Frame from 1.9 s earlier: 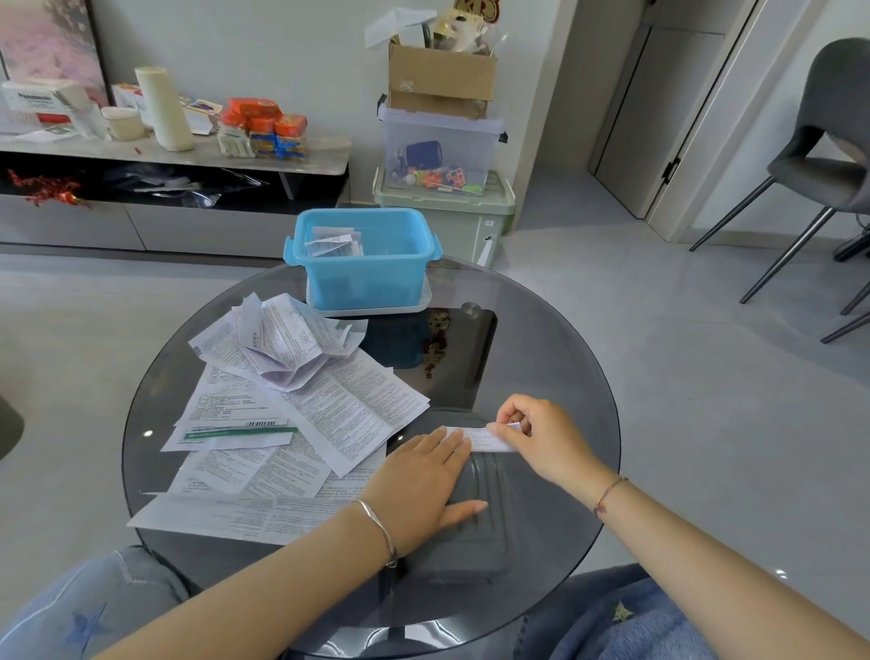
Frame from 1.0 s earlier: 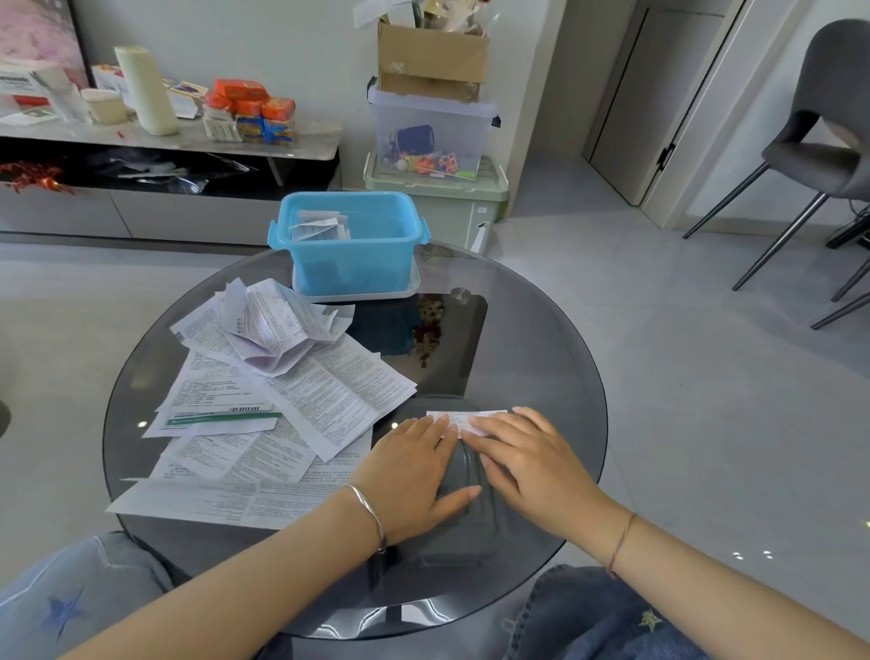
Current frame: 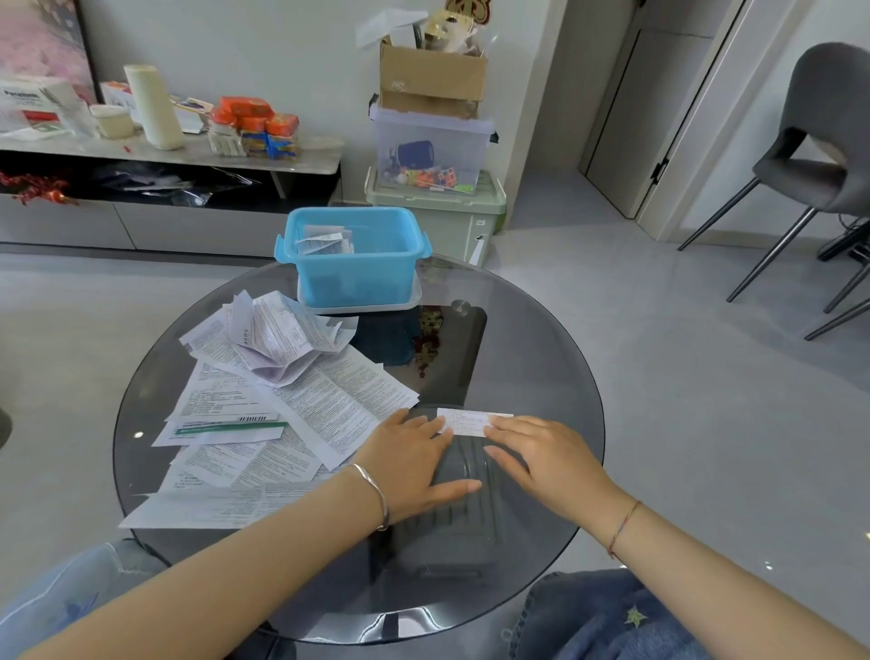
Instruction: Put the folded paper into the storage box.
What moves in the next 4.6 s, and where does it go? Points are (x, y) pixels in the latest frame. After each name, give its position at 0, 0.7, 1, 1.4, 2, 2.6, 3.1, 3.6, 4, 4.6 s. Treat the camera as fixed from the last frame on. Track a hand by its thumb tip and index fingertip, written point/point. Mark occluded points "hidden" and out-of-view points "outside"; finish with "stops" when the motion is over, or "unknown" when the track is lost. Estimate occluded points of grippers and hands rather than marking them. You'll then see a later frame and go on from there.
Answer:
small folded paper leaflet: (473, 422) (477, 377) (468, 375) (466, 373) (476, 342) (480, 353) (447, 333) (402, 257) (378, 210) hidden
left hand: (488, 492)/(457, 421) (438, 396)/(452, 339) (456, 393)/(475, 365) (455, 385)/(465, 376) (471, 359)/(467, 370) (466, 357)/(450, 354) (445, 350)/(442, 345) (386, 264)/(393, 269) (330, 230)/(323, 210) (330, 262)/(318, 227)
right hand: (487, 440)/(486, 438) (490, 388)/(493, 361) (480, 383)/(476, 373) (470, 384)/(469, 384) (477, 362)/(479, 376) (484, 355)/(476, 371) (451, 349)/(444, 372) (406, 268)/(403, 281) (387, 211)/(393, 225) (393, 222)/(391, 225)

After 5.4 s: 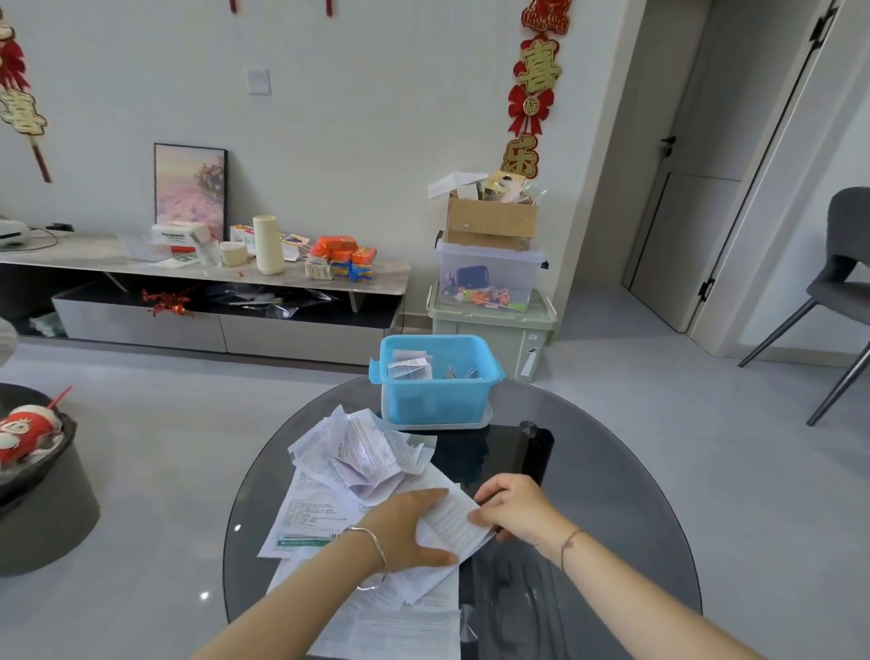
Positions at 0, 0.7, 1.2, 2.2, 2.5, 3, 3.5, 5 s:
white printed instruction sheet: (446, 524) (528, 471) (544, 502) (578, 463) (564, 548) (552, 533) (551, 519) (549, 523)
left hand: (458, 551)/(446, 482) (485, 474)/(469, 472) (501, 487)/(509, 483) (536, 470)/(542, 459) (511, 527)/(529, 515) (533, 554)/(505, 550) (531, 542)/(547, 513) (556, 602)/(555, 544)
right hand: (469, 518)/(477, 501) (589, 505)/(585, 496) (580, 507)/(576, 498) (604, 474)/(603, 457) (599, 547)/(581, 529) (587, 563)/(574, 555) (572, 532)/(586, 541) (581, 526)/(581, 495)

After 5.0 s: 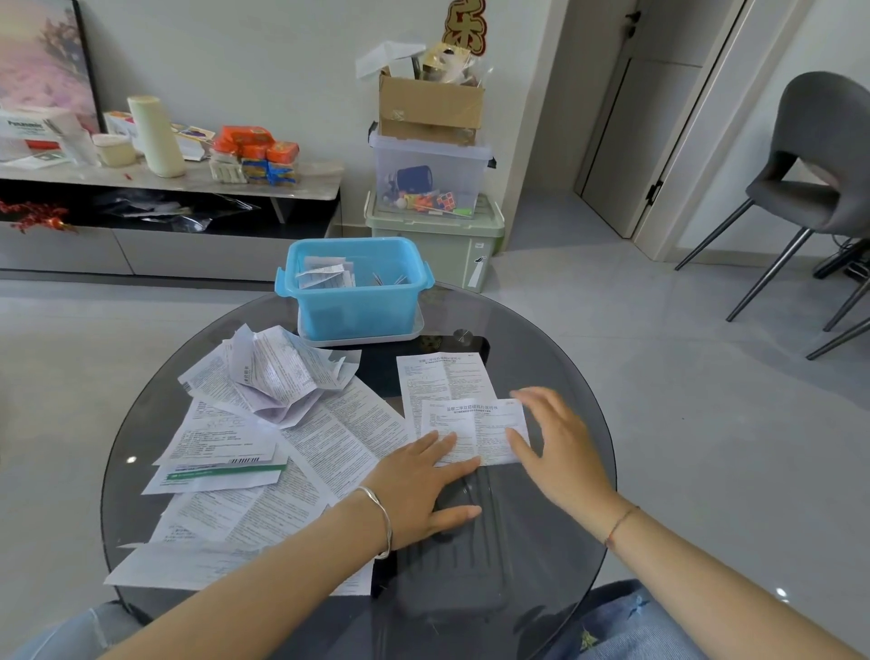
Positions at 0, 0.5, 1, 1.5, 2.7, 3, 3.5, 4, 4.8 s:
white printed instruction sheet: (473, 431) (471, 433) (473, 430) (474, 435) (492, 425) (476, 438) (473, 475) (477, 445) (474, 445)
left hand: (477, 506)/(480, 450) (464, 515)/(456, 446) (452, 503)/(440, 445) (450, 505)/(435, 446) (453, 417)/(453, 418) (441, 434)/(437, 431) (409, 485)/(459, 460) (449, 449)/(439, 422) (471, 489)/(477, 443)
right hand: (508, 431)/(510, 401) (497, 478)/(483, 473) (467, 485)/(458, 468) (535, 470)/(536, 469) (522, 429)/(502, 420) (519, 464)/(490, 431) (507, 522)/(487, 492) (499, 451)/(512, 469) (495, 441)/(508, 454)

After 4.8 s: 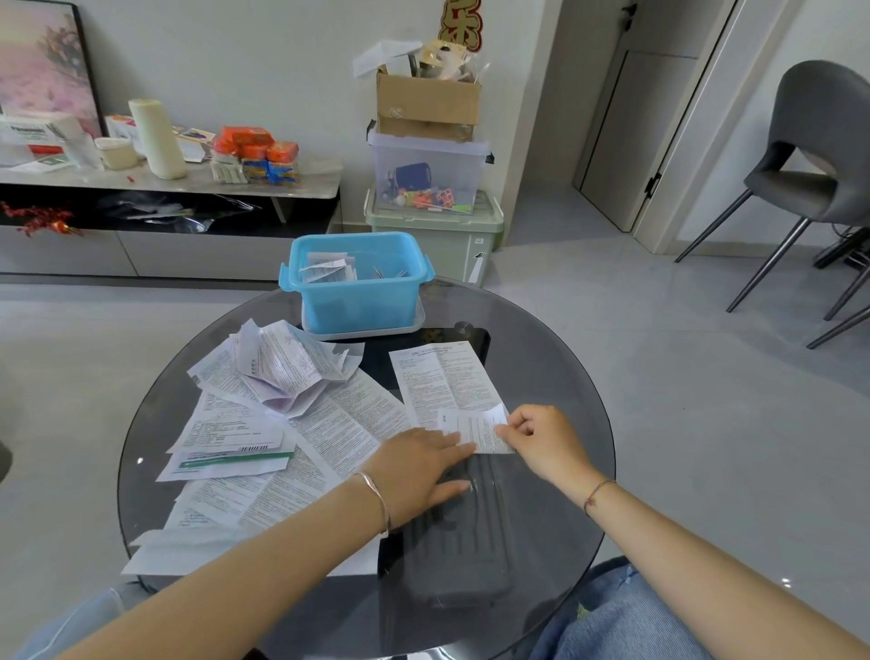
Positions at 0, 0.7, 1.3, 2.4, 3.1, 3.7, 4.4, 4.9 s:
white printed instruction sheet: (476, 430) (474, 426) (474, 430) (461, 429) (466, 395) (475, 377) (468, 373) (465, 370)
left hand: (473, 471)/(478, 428) (476, 485)/(475, 433) (462, 483)/(454, 434) (440, 426)/(442, 390) (423, 391)/(439, 359) (464, 383)/(445, 403) (453, 365)/(438, 385) (460, 371)/(444, 352)
right hand: (496, 427)/(509, 439) (492, 473)/(475, 462) (512, 473)/(492, 464) (499, 446)/(463, 415) (483, 409)/(480, 398) (491, 380)/(490, 397) (482, 373)/(490, 381) (479, 374)/(491, 407)

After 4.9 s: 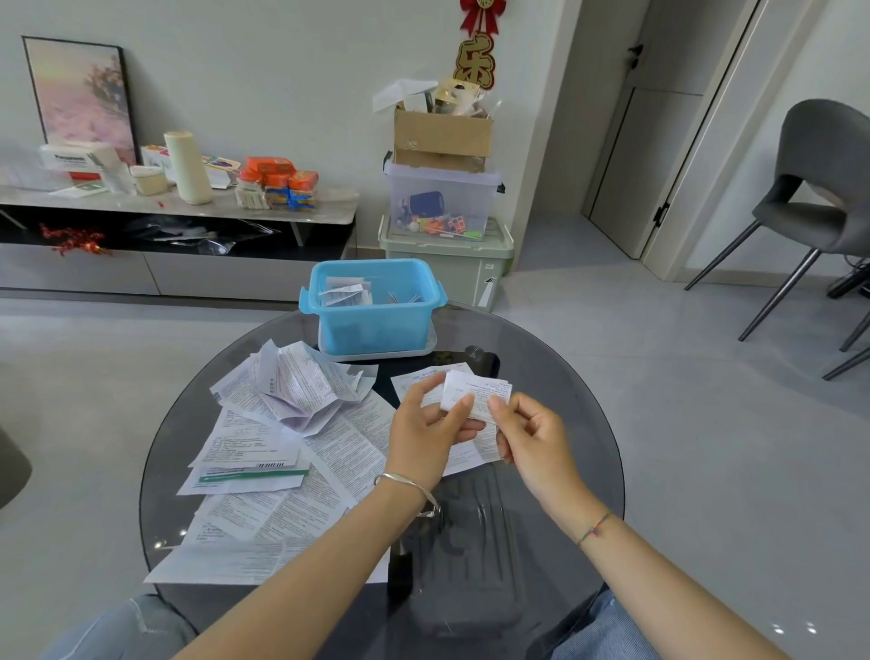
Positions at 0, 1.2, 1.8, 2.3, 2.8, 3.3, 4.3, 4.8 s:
white printed instruction sheet: (476, 395) (478, 416) (483, 416) (471, 398) (412, 317) (394, 271) (391, 294) (391, 294)
white printed instruction sheet: (438, 384) (438, 384) (438, 384) (438, 384) (438, 384) (438, 384) (452, 402) (479, 421)
left hand: (471, 395)/(456, 376) (489, 421)/(478, 394) (459, 399)/(478, 417) (476, 413)/(471, 419) (413, 337)/(420, 339) (363, 314)/(375, 315) (462, 460)/(449, 400) (476, 427)/(442, 379)
right hand: (490, 398)/(501, 432) (497, 397)/(507, 421) (493, 397)/(502, 421) (486, 379)/(496, 404) (426, 309)/(427, 326) (411, 271)/(407, 278) (486, 416)/(489, 387) (508, 403)/(500, 405)

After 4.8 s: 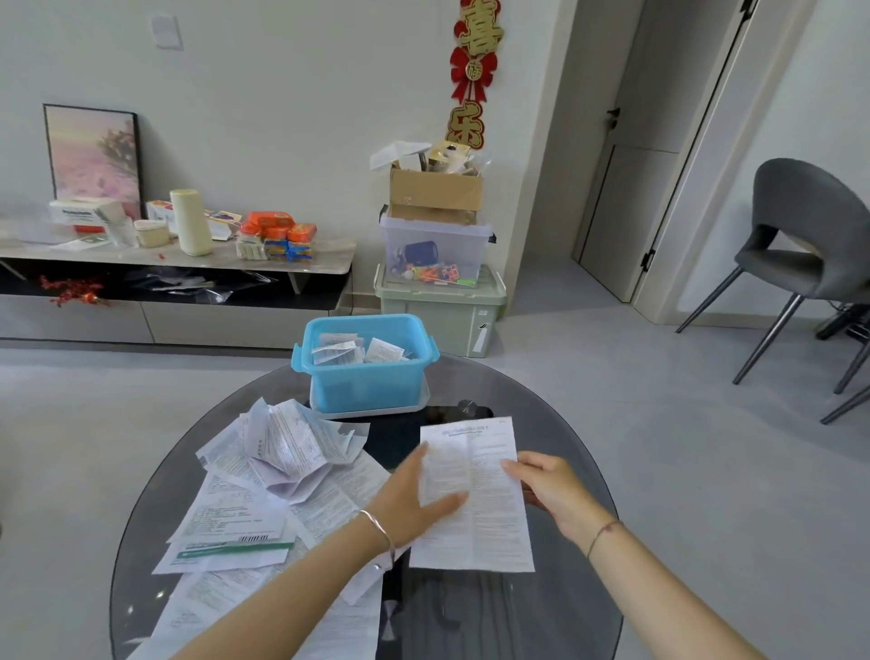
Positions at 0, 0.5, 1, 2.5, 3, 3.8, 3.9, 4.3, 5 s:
white printed instruction sheet: (472, 494) (502, 490) (490, 519) (480, 513) (479, 515) (474, 513) (475, 515) (480, 520) (476, 523)
left hand: (470, 493)/(435, 439) (446, 460)/(470, 439) (454, 521)/(434, 535) (488, 591)/(482, 518) (491, 590)/(482, 519) (472, 592)/(455, 523) (468, 592)/(451, 524) (474, 592)/(439, 520) (450, 570)/(429, 542)
right hand: (503, 464)/(495, 466) (547, 492)/(532, 484) (517, 529)/(508, 524) (505, 502)/(519, 519) (514, 492)/(527, 501) (481, 572)/(466, 540) (481, 569)/(466, 540) (530, 568)/(515, 555) (474, 568)/(470, 533)

